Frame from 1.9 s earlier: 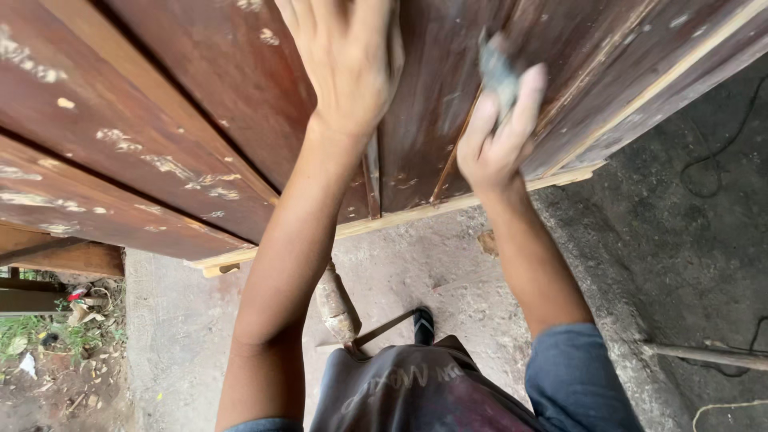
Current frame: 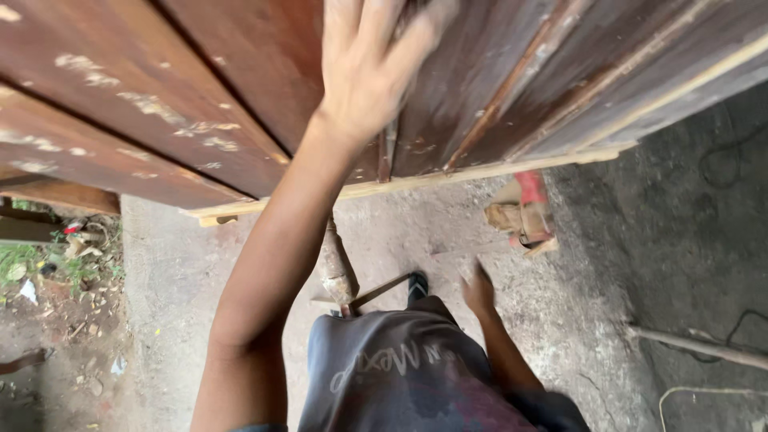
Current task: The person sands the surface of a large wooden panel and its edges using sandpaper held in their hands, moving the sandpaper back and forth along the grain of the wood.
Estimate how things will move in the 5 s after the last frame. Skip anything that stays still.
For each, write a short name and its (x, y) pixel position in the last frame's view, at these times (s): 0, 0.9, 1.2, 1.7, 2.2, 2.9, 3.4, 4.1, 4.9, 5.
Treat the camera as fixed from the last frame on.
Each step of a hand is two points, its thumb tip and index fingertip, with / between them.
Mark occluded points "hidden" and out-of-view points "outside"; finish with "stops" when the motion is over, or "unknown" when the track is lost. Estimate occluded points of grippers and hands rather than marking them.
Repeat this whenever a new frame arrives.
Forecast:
folded gray sandpaper: hidden (419, 330) (424, 406) (426, 425) (410, 346) (397, 341) (425, 332) (426, 384) (373, 404) (370, 402)
small gray sandpaper piece with yellow backing: hidden hidden (408, 284) (408, 284) (408, 284) (412, 282) (446, 328) hidden hidden hidden
small worn brown sandpaper scrap: hidden (362, 344) (393, 416) hidden hidden hidden hidden hidden hidden hidden
left hand: (405, 45)/(422, 25) (384, 355)/(386, 325) (416, 425)/(414, 417) (420, 425)/(417, 422) (408, 343)/(409, 343) (395, 344)/(397, 342) (423, 329)/(426, 326) (413, 391)/(411, 386) (353, 406)/(375, 373) (358, 391)/(376, 373)
right hand: (447, 268)/(472, 246) (422, 334)/(428, 312) (430, 407)/(430, 382) (432, 428)/(432, 406) (425, 326)/(426, 319) (405, 290)/(406, 286) (457, 323)/(457, 318) (437, 380)/(437, 368) (367, 402)/(373, 387) (365, 400)/(371, 385)

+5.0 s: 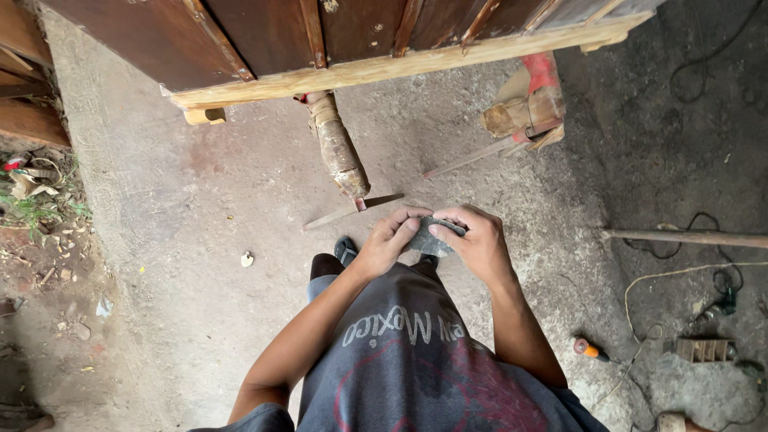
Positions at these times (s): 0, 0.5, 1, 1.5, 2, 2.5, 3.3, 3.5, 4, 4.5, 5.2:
folded gray sandpaper: (433, 236) (437, 231) (444, 228) (458, 219) (464, 139) outside outside outside outside outside hidden
small worn brown sandpaper scrap: hidden (396, 226) (403, 219) hidden hidden hidden outside outside outside outside hidden
left hand: (417, 231)/(431, 216) (419, 227)/(423, 214) (428, 224)/(426, 216) (442, 211)/(439, 198) (448, 119)/(441, 112) outside outside outside outside outside outside
right hand: (433, 228)/(438, 214) (445, 222)/(445, 215) (453, 217)/(452, 208) (450, 218)/(451, 204) (461, 137)/(451, 131) outside outside outside outside outside outside

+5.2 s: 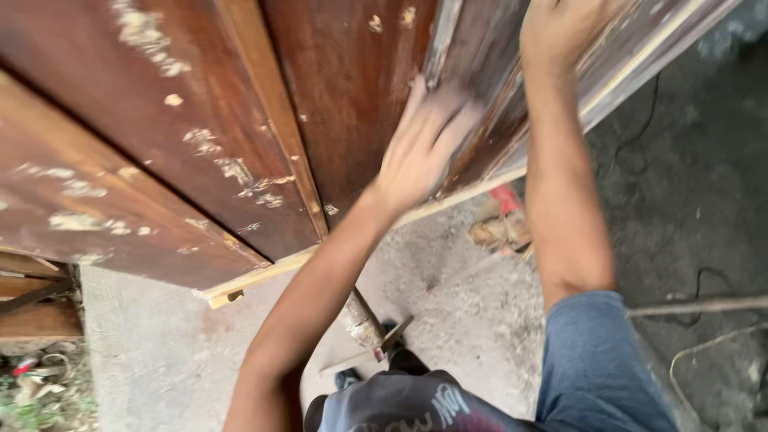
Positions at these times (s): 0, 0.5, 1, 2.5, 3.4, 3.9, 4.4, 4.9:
folded gray sandpaper: hidden hidden (544, 392) (491, 236) (439, 185) (432, 150) (428, 190) (420, 162)
small worn brown sandpaper scrap: hidden hidden hidden (522, 241) (560, 104) (553, 106) (513, 138) (504, 142)
left hand: (444, 153)/(464, 126) outside/(286, 431) (511, 423)/(488, 381) (489, 242)/(487, 237) (446, 178)/(439, 175) (451, 162)/(442, 161) (440, 180)/(429, 180) (438, 166)/(430, 166)
right hand: outside (484, 413)/(485, 415) (553, 402)/(546, 393) (529, 243)/(520, 239) (556, 107)/(560, 101) (553, 110)/(556, 105) (519, 134)/(517, 132) (510, 142)/(509, 138)

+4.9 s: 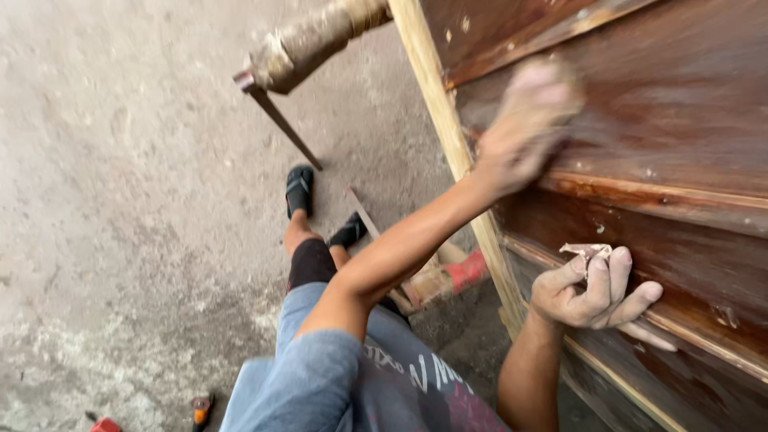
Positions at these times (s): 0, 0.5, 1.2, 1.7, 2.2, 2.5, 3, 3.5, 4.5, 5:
folded gray sandpaper: (554, 90) (630, 73) (517, 94) (602, 53) (539, 83) (559, 63) (579, 47) (520, 61) (453, 78) (448, 82)
small worn brown sandpaper scrap: (587, 252) (585, 252) (583, 252) (579, 254) (574, 267) (580, 257) (577, 258) (576, 255) (559, 247) (563, 249)
left hand: (542, 134)/(547, 109) (585, 114)/(605, 92) (518, 107)/(534, 79) (568, 85)/(593, 63) (552, 82)/(574, 56) (550, 64)/(584, 35) (565, 61)/(593, 31) outside (452, 106)/(451, 82) (457, 100)/(458, 67)
right hand: (587, 261)/(593, 260) (587, 261)/(593, 260) (586, 259)/(593, 260) (582, 261)/(587, 264) (579, 270)/(584, 273) (585, 261)/(590, 265) (583, 265)/(588, 267) (579, 262)/(586, 262) (563, 255)/(564, 251) (565, 256)/(569, 255)

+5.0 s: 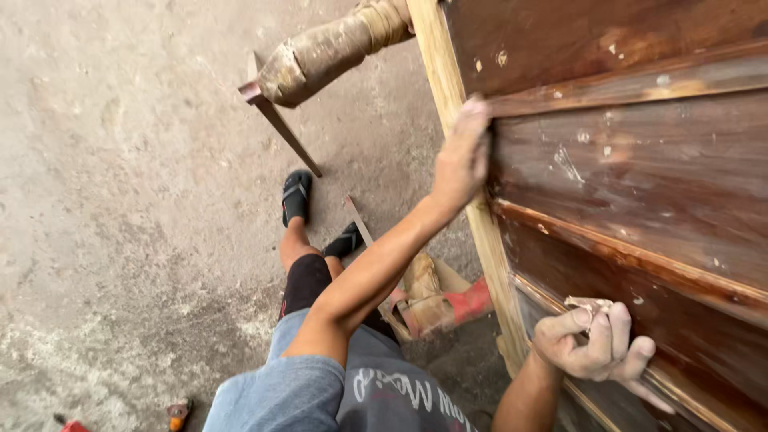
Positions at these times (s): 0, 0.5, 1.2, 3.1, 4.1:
folded gray sandpaper: (478, 110) (571, 100) (554, 112) outside (252, 423)
small worn brown sandpaper scrap: (589, 305) (584, 301) (586, 314) (625, 337) outside
left hand: (485, 129)/(492, 96) (544, 149)/(563, 114) (535, 136)/(562, 95) outside (218, 424)/(237, 422)
right hand: (592, 313)/(596, 312) (589, 312)/(591, 314) (591, 322)/(598, 323) (625, 348)/(640, 344) outside

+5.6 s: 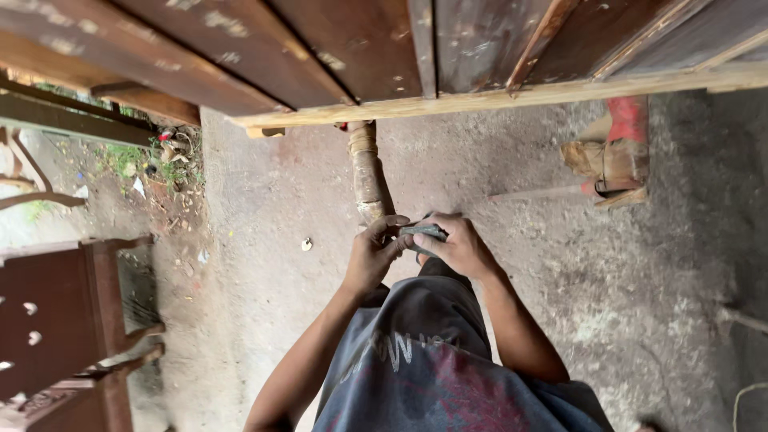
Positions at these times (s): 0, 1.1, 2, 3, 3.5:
folded gray sandpaper: (424, 235) (452, 157) (475, 91) stops
left hand: (411, 239)/(409, 230) (396, 115)/(415, 107) (416, 116)/(420, 114) stops
right hand: (418, 237)/(416, 232) (444, 148)/(439, 152) (472, 84)/(470, 80) (476, 86)/(472, 85) (480, 91)/(480, 86)

